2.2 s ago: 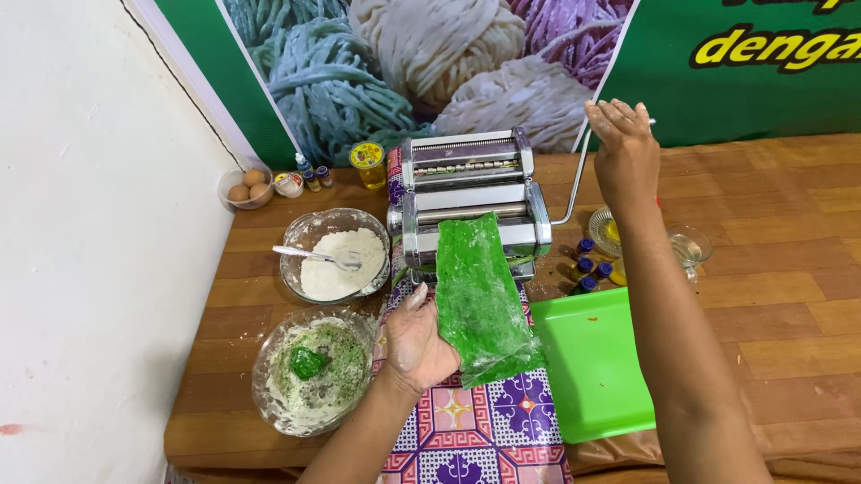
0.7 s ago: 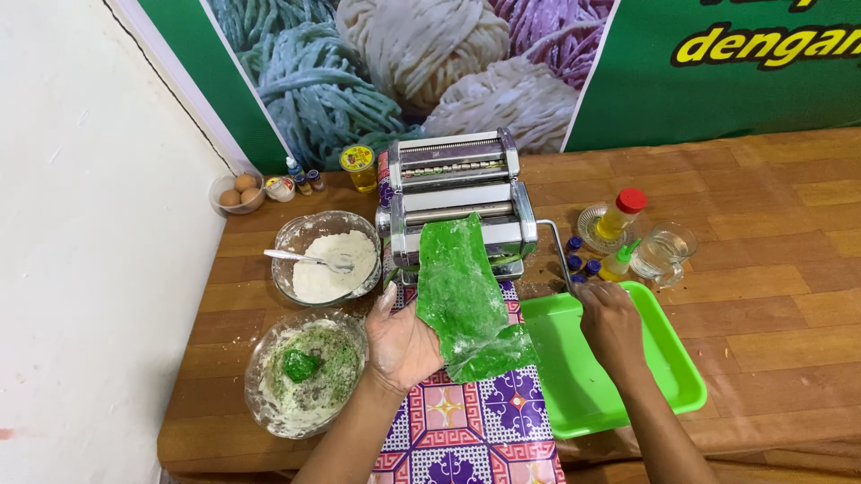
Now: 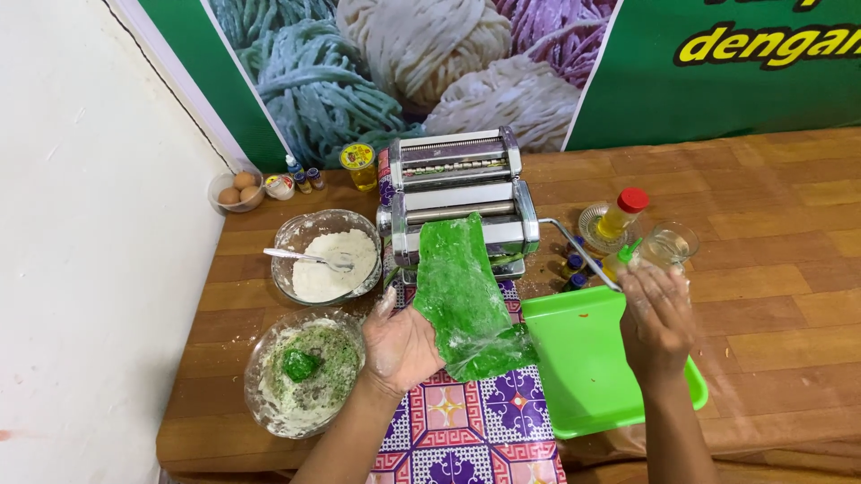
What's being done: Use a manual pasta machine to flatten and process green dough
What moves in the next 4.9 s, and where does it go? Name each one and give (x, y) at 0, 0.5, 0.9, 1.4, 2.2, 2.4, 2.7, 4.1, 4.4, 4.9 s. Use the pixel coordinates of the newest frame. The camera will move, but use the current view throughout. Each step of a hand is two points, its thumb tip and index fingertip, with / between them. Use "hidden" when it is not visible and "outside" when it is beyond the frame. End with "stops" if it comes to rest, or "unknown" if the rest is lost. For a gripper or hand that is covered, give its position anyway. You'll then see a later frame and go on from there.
metal pasta machine crank handle: (580, 250) (595, 224) (586, 186) (566, 163) (555, 218) (552, 234) (558, 247) (589, 208) (585, 182) (563, 170)
left hand: (391, 309)/(438, 303) (394, 292)/(425, 336) (392, 303)/(441, 302) (395, 296)/(448, 292) (395, 287)/(439, 298) (395, 279)/(420, 310) (390, 287)/(445, 285) (387, 290)/(443, 274) (390, 293)/(439, 278) (394, 277)/(416, 303)
right hand: (631, 281)/(615, 275) (653, 217)/(637, 202) (628, 144)/(619, 126) (593, 123)/(577, 105) (551, 233)/(551, 215) (555, 247)/(553, 245) (571, 278)/(568, 276) (650, 184)/(629, 172) (623, 141)/(612, 124) (591, 130)/(568, 119)

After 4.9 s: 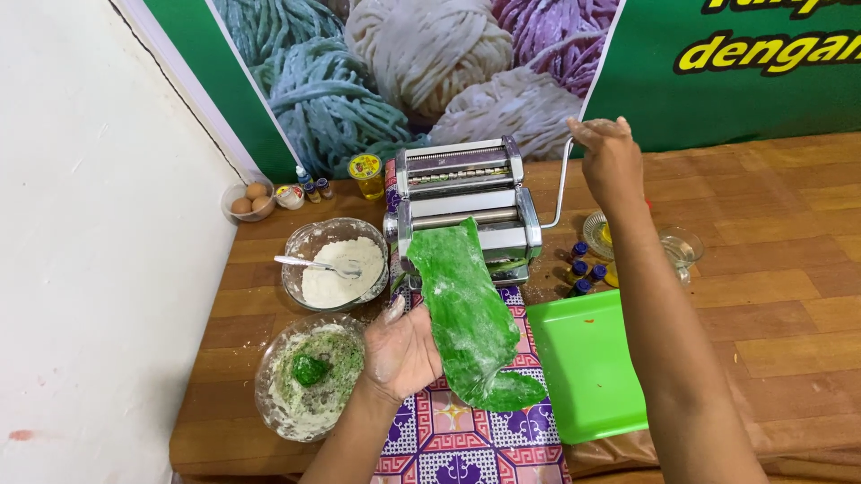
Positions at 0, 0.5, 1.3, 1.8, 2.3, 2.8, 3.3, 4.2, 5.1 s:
metal pasta machine crank handle: (564, 177) (553, 218) (565, 253) (575, 261) (587, 249) (590, 219) (578, 182) (554, 214) (567, 254)
left hand: (398, 282)/(420, 307) (392, 296)/(448, 289) (399, 299)/(451, 292) (403, 317)/(451, 295) (406, 311)/(460, 300) (408, 314)/(460, 297) (406, 315)/(457, 291) (416, 316)/(459, 296) (438, 327)/(440, 322)
right hand: (591, 139)/(568, 128) (566, 208)/(552, 204) (600, 299)/(587, 299) (634, 306)/(607, 300) (653, 270)/(628, 260) (654, 203)/(625, 197) (616, 134)/(598, 126) (560, 197)/(548, 184) (588, 303)/(580, 295)

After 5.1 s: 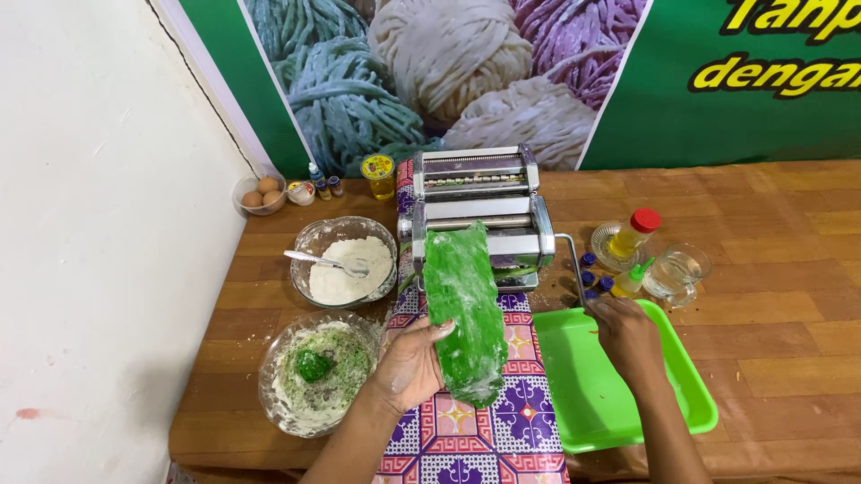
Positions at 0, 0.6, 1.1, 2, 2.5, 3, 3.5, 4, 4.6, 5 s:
metal pasta machine crank handle: (576, 265) (588, 264) (603, 244) (586, 184) (560, 221) (565, 255) (578, 268) (592, 265) (600, 243) (600, 212)
left hand: (448, 330)/(451, 325) (452, 336)/(464, 313) (455, 337)/(469, 311) (458, 338)/(465, 318) (456, 336)/(452, 327) (461, 338)/(475, 320) (463, 340)/(466, 324) (463, 343)/(468, 328) (463, 345)/(475, 319) (468, 345)/(481, 324)
right hand: (596, 314)/(587, 306) (641, 299)/(625, 299) (680, 250)/(638, 231) (627, 148)/(599, 124) (573, 208)/(553, 193) (567, 285)/(571, 273) (610, 314)/(595, 310) (647, 301)/(629, 291) (670, 247)/(641, 235) (661, 186)/(633, 173)

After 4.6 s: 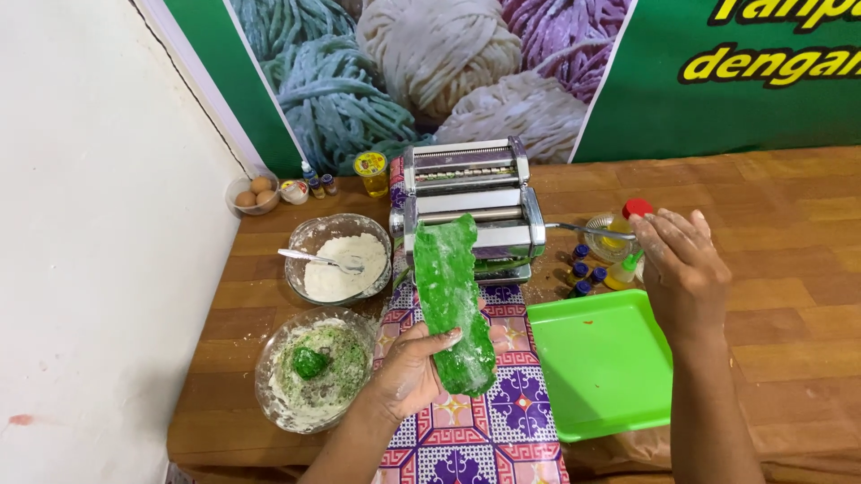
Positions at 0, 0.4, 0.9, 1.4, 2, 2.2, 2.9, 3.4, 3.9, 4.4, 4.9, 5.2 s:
metal pasta machine crank handle: (592, 231) (592, 201) (581, 179) (559, 190) (557, 240) (560, 252) (580, 258) (589, 238) (594, 223) (588, 191) (573, 180) (565, 188)
left hand: (458, 336)/(470, 311) (463, 337)/(476, 316) (462, 338)/(465, 321) (462, 338)/(458, 324) (463, 333)/(482, 311) (461, 331)/(477, 310) (458, 334)/(474, 316) (457, 331)/(478, 316) (461, 334)/(479, 315) (460, 332)/(475, 314) (459, 331)/(474, 315) (464, 343)/(473, 335)
right hand: (660, 234)/(632, 222) (651, 174)/(623, 161) (616, 132)/(596, 117) (579, 156)/(559, 145) (564, 275)/(564, 260) (586, 289)/(566, 275) (641, 304)/(611, 294) (648, 247)/(632, 247) (651, 217)/(636, 220) (636, 154)/(615, 152) (615, 142)/(583, 130) (590, 147)/(571, 139)

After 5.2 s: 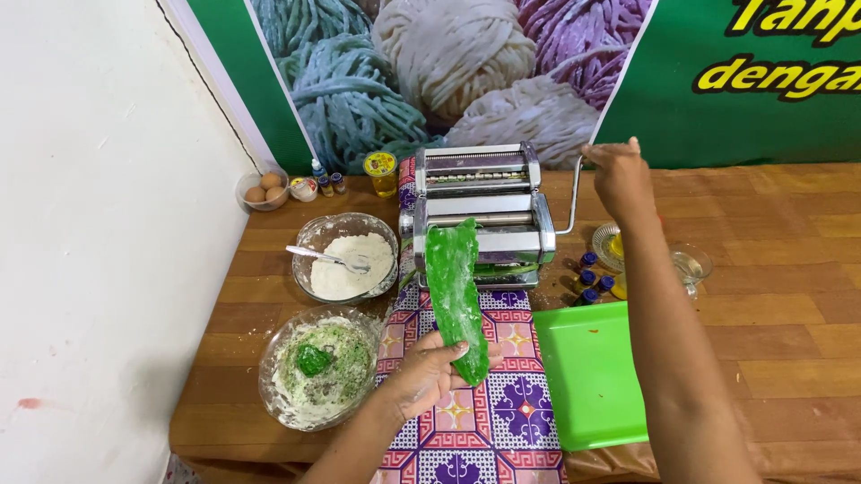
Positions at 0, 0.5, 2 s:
green dough sheet: (455, 300) (448, 258) (448, 258)
metal pasta machine crank handle: (574, 195) (567, 210) (586, 269)
left hand: (469, 346)/(478, 338) (389, 232)/(402, 222) (429, 187)/(426, 189)
right hand: (602, 156)/(583, 147) (579, 191)/(568, 185) (615, 314)/(603, 312)

